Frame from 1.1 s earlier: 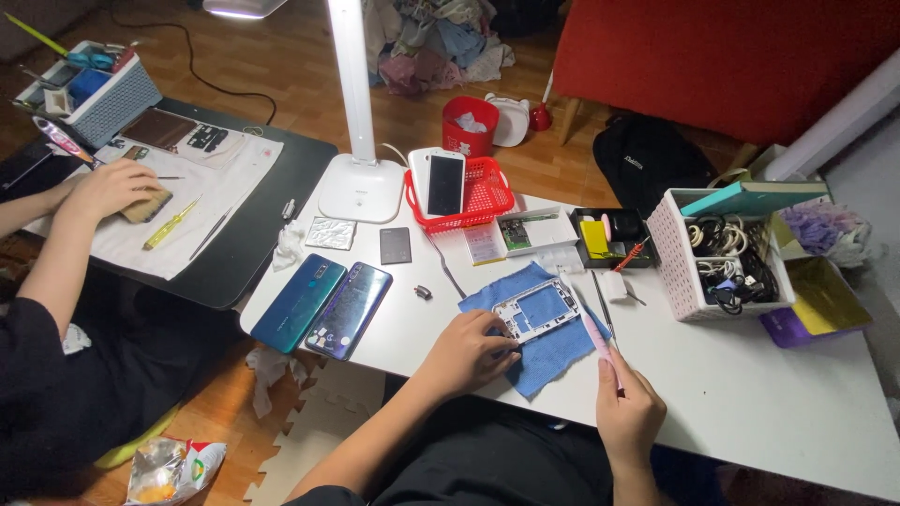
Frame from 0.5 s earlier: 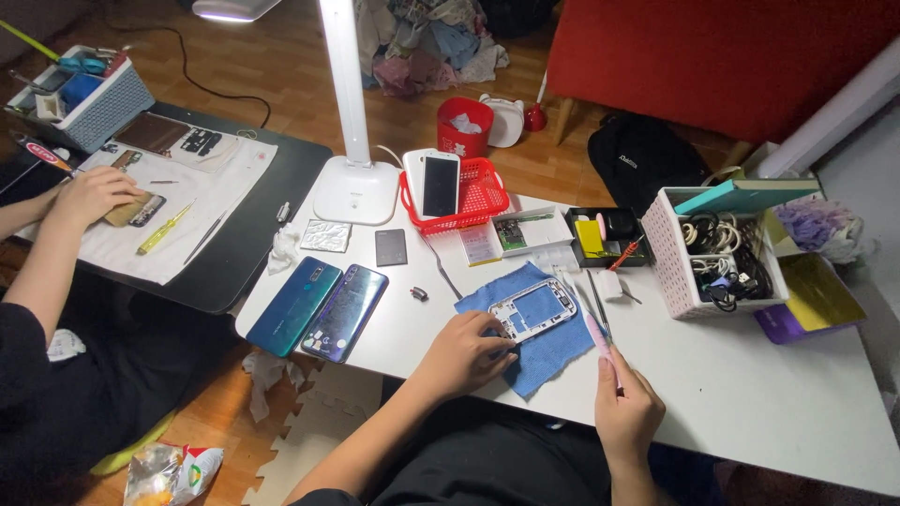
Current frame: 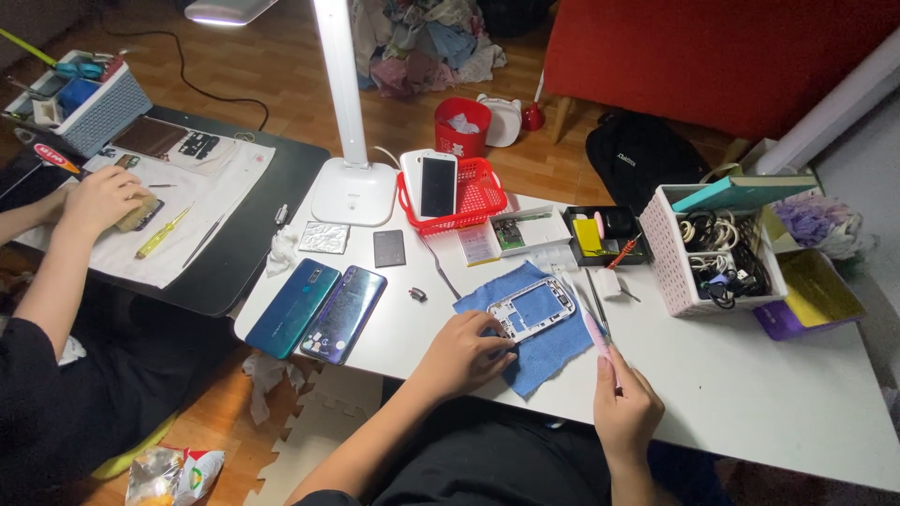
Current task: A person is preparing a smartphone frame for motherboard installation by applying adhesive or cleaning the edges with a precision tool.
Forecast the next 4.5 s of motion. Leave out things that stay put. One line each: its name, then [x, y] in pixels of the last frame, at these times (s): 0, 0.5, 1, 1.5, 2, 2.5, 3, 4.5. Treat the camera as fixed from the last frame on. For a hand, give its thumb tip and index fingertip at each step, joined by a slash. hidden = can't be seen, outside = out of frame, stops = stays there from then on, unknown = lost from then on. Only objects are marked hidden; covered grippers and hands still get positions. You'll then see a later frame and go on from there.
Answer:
left hand: [515, 356]/[514, 345] [514, 357]/[514, 344] [514, 357]/[514, 344] [513, 356]/[514, 344] [514, 356]/[514, 344] [513, 356]/[514, 344] [507, 353]/[509, 301] [408, 453]/[434, 438]

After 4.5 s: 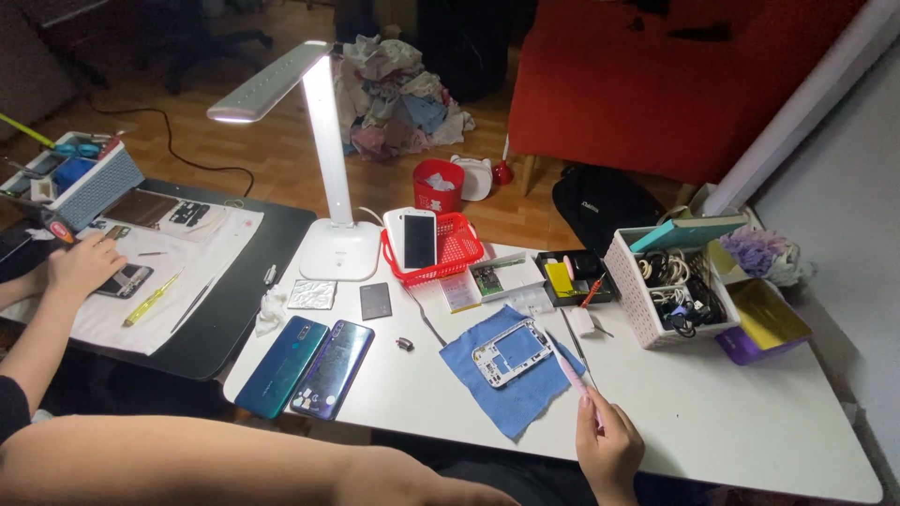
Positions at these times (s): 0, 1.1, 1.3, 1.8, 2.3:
left hand: [402, 499]/[426, 482] [76, 222]/[102, 216] [57, 244]/[88, 239] [211, 360]/[224, 362] [407, 445]/[414, 456]

